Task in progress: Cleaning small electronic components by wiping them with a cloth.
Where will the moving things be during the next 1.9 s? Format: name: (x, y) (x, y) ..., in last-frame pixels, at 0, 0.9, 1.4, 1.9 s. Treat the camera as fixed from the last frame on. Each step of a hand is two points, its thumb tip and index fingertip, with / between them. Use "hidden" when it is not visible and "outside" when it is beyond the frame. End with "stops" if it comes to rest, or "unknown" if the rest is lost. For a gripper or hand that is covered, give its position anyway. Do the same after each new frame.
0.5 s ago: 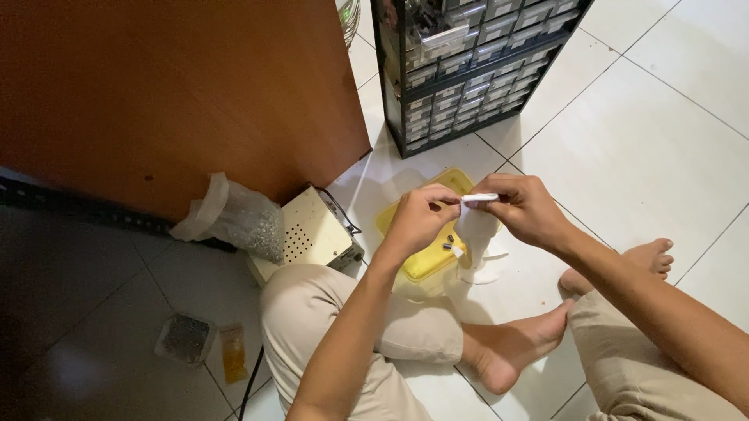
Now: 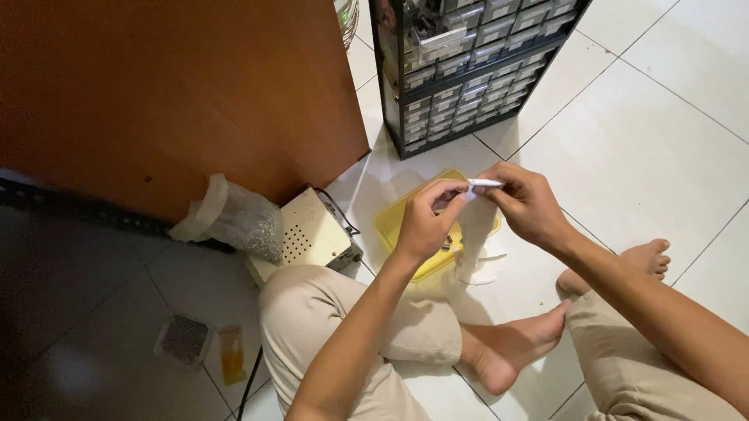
white wiping cloth: (482, 205) (482, 200) (503, 178) (484, 195)
small dark electronic component: (469, 187) (464, 180) (469, 197) (451, 177)
left hand: (464, 199)/(468, 189) (467, 189)/(463, 178) (463, 200)/(469, 192) (453, 183)/(449, 171)
right hand: (481, 190)/(472, 187) (481, 188)/(481, 174) (505, 161)/(516, 144) (490, 174)/(486, 168)

